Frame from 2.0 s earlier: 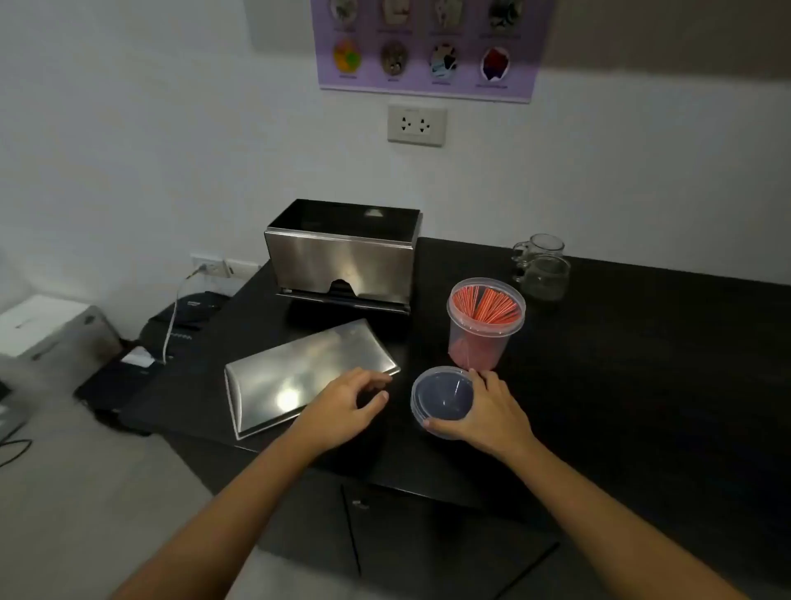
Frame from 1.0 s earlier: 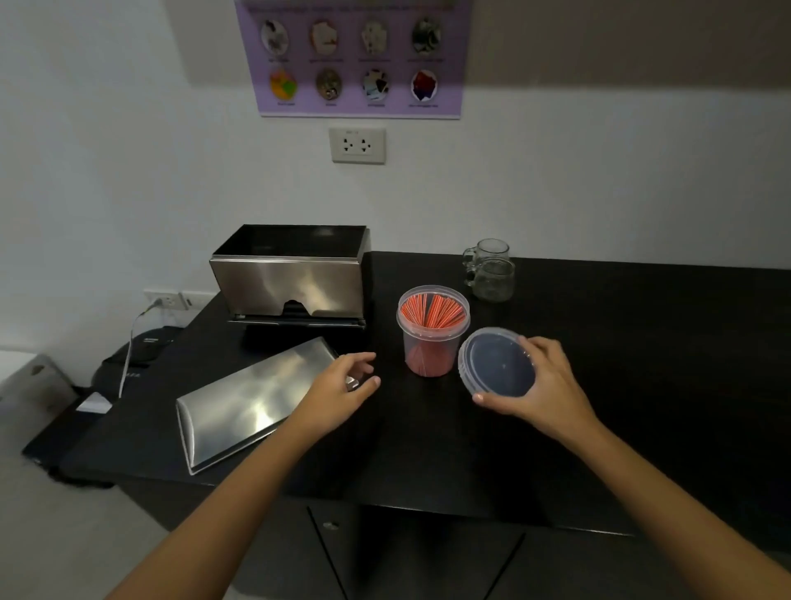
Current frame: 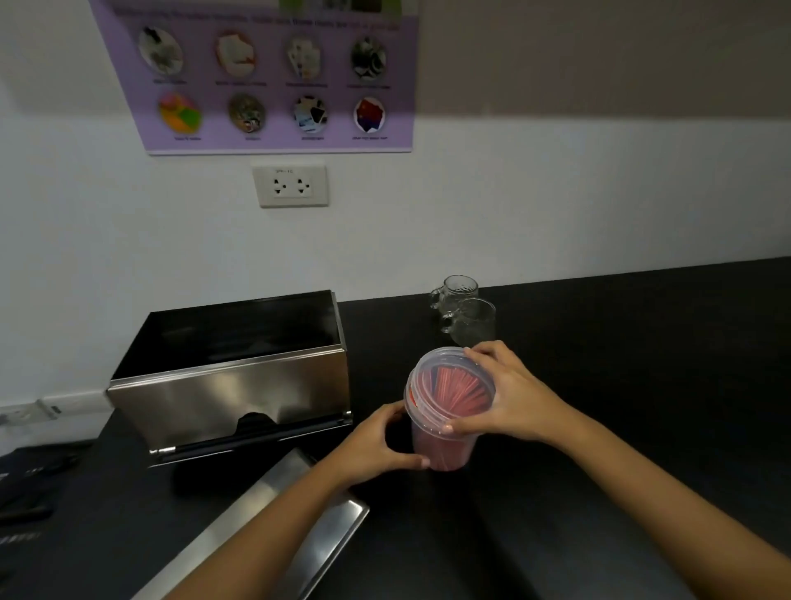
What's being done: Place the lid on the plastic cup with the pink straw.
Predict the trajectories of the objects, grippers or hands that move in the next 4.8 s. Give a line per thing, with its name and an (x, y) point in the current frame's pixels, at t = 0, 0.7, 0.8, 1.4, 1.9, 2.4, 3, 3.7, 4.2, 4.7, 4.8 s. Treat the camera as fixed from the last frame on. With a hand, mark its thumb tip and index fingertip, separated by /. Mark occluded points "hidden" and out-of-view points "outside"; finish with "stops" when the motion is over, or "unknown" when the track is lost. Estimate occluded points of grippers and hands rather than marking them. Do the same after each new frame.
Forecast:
clear round plastic lid: (451, 387) (448, 388) (447, 387) (446, 390) (445, 392) (448, 394) (448, 394) (445, 393) (438, 387) (430, 392) (447, 391)
left hand: (433, 464)/(414, 399) (444, 459)/(434, 391) (443, 459)/(432, 394) (441, 460)/(430, 397) (442, 461)/(430, 397) (442, 460)/(430, 396) (443, 462)/(431, 396) (445, 462)/(430, 403) (438, 457)/(417, 399) (329, 493)/(325, 464) (292, 523)/(289, 492)
right hand: (443, 432)/(455, 344) (434, 433)/(450, 343) (433, 433)/(448, 344) (433, 434)/(444, 343) (430, 436)/(444, 357) (460, 426)/(424, 351) (422, 418)/(446, 357) (446, 438)/(437, 357) (444, 436)/(437, 346) (402, 416)/(387, 373) (379, 448)/(361, 412)

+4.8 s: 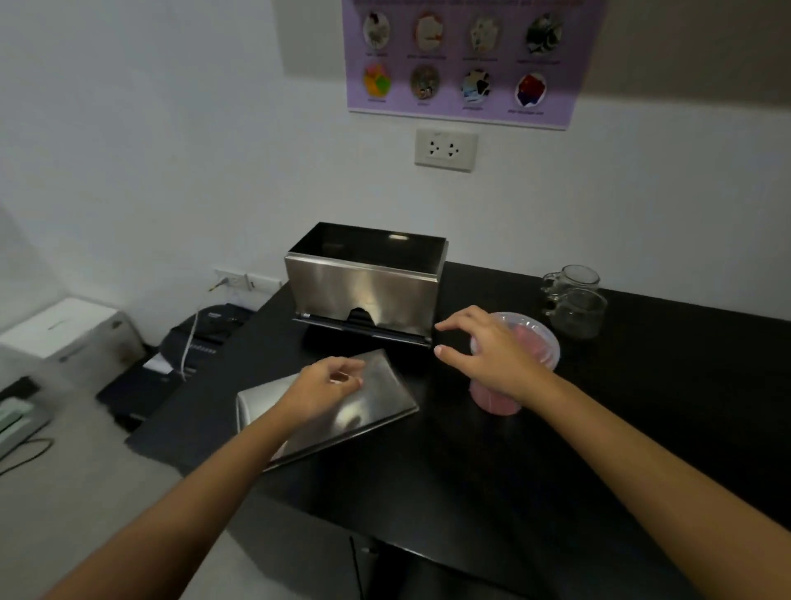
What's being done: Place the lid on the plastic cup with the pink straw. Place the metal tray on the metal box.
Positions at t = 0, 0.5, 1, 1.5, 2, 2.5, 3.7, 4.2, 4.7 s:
shiny metal tray cover: (329, 408) (330, 407) (335, 408) (337, 409) (314, 410) (278, 335) (381, 243) (391, 256) (394, 263)
left hand: (361, 380)/(366, 363) (262, 412)/(242, 405) (287, 414)/(244, 410) (287, 416)/(241, 405) (252, 428)/(223, 401) (193, 348)/(167, 323) (309, 214)/(305, 213) (322, 220)/(317, 217) (329, 228)/(317, 220)
right hand: (433, 346)/(430, 320) (378, 375)/(381, 357) (383, 376)/(401, 369) (380, 383)/(401, 376) (354, 398)/(378, 385) (310, 318)/(342, 303) (408, 206)/(430, 213) (419, 225)/(437, 237) (421, 232)/(440, 249)

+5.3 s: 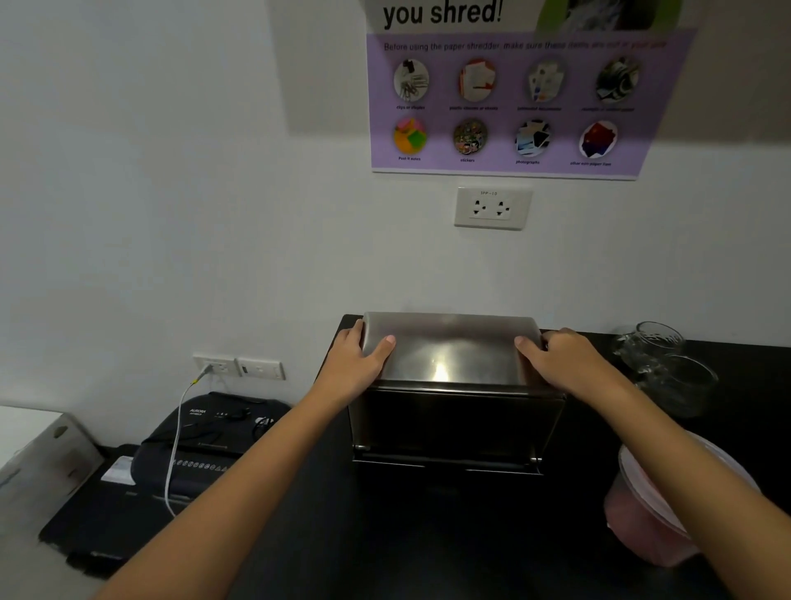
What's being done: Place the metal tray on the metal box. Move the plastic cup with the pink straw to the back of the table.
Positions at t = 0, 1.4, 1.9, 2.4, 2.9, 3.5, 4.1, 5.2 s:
clear round plastic lid: (680, 482) (680, 482) (680, 482) (680, 482) (680, 482) (680, 482) (680, 482) (671, 455)
plastic cup of pink straws: (659, 516) (659, 516) (659, 516) (659, 516) (659, 516) (659, 516) (659, 516) (660, 487)
left hand: (390, 334)/(366, 317) (364, 369)/(357, 356) (367, 322)/(374, 339) (371, 318)/(376, 333) (371, 316)/(373, 335) (414, 297)/(419, 284) (623, 405)/(633, 383) (669, 523)/(617, 436)
right hand: (515, 331)/(533, 346) (549, 377)/(542, 368) (530, 323)/(522, 336) (519, 321)/(514, 333) (519, 321)/(514, 334) (583, 320)/(575, 319) (755, 412)/(745, 394) (700, 442)/(680, 432)

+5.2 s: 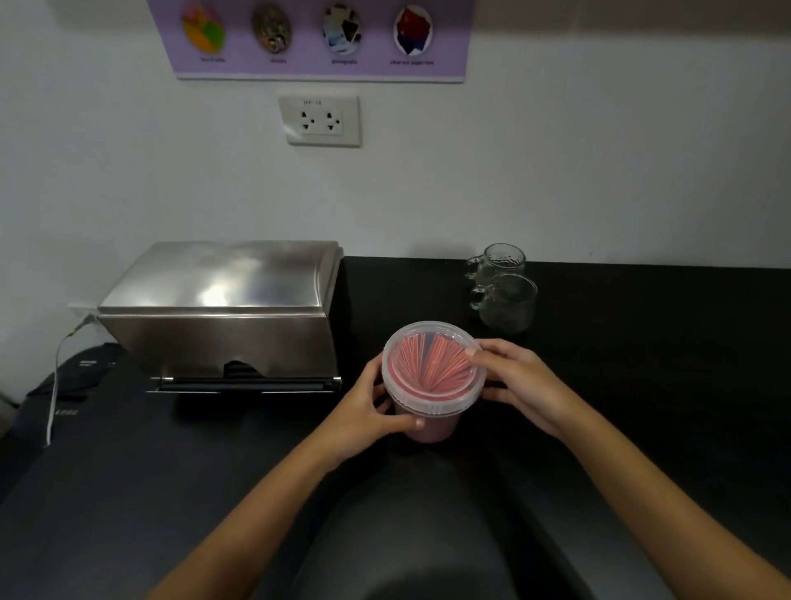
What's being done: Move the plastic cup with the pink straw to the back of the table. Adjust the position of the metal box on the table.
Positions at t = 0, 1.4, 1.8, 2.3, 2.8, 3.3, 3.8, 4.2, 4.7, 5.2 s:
clear round plastic lid: (433, 364) (433, 259) (433, 242) (433, 233) stops
plastic cup of pink straws: (433, 395) (432, 286) (431, 270) (431, 259) stops
shiny metal tray cover: (226, 276) (226, 276) (226, 276) (226, 276) (226, 276) (226, 276) (226, 276) (226, 276) (226, 276) (250, 277)
stainless steel dispenser box: (230, 328) (230, 328) (230, 328) (230, 328) (230, 328) (230, 328) (230, 328) (230, 328) (238, 331) (252, 334)
left hand: (424, 425)/(404, 350) (442, 302)/(409, 270) (441, 284)/(406, 255) (442, 273)/(405, 246) (434, 286)/(390, 267) (445, 317)/(438, 304) (408, 283)/(413, 267) (220, 255)/(223, 231) (142, 329)/(126, 264) (180, 360)/(187, 298)
right hand: (464, 350)/(458, 342) (533, 345)/(554, 324) (534, 343)/(554, 323) (533, 342)/(554, 323) (531, 345)/(552, 324) (547, 337)/(561, 325) (467, 285)/(468, 267) (335, 275)/(352, 238) (274, 330)/(324, 260) (286, 357)/(321, 268)

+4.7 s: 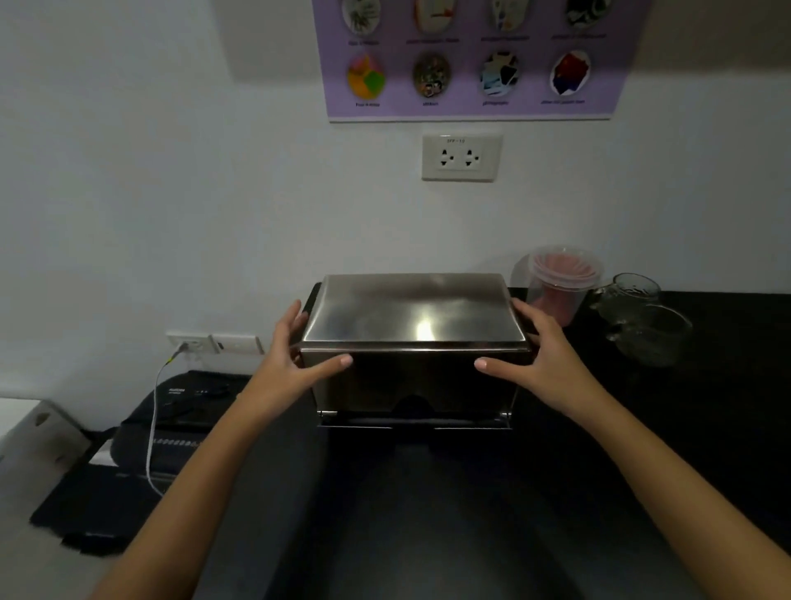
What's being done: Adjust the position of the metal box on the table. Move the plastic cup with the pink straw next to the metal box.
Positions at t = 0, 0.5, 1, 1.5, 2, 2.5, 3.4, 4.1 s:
shiny metal tray cover: (414, 309) (416, 310) (416, 283) (415, 258) (415, 244) (411, 238) stops
stainless steel dispenser box: (415, 365) (416, 367) (416, 334) (414, 305) (414, 287) (410, 280) stops
left hand: (346, 364)/(303, 298) (355, 394)/(339, 330) (361, 354)/(346, 305) (360, 329)/(348, 306) (362, 312)/(356, 288) (363, 302)/(361, 278) (404, 368)/(385, 352) (471, 388)/(431, 351)
right hand: (475, 365)/(508, 293) (466, 392)/(512, 302) (463, 357)/(506, 283) (456, 324)/(498, 258) (454, 307)/(491, 249) (452, 303)/(488, 248) (515, 310)/(520, 290) (578, 282)/(593, 258)

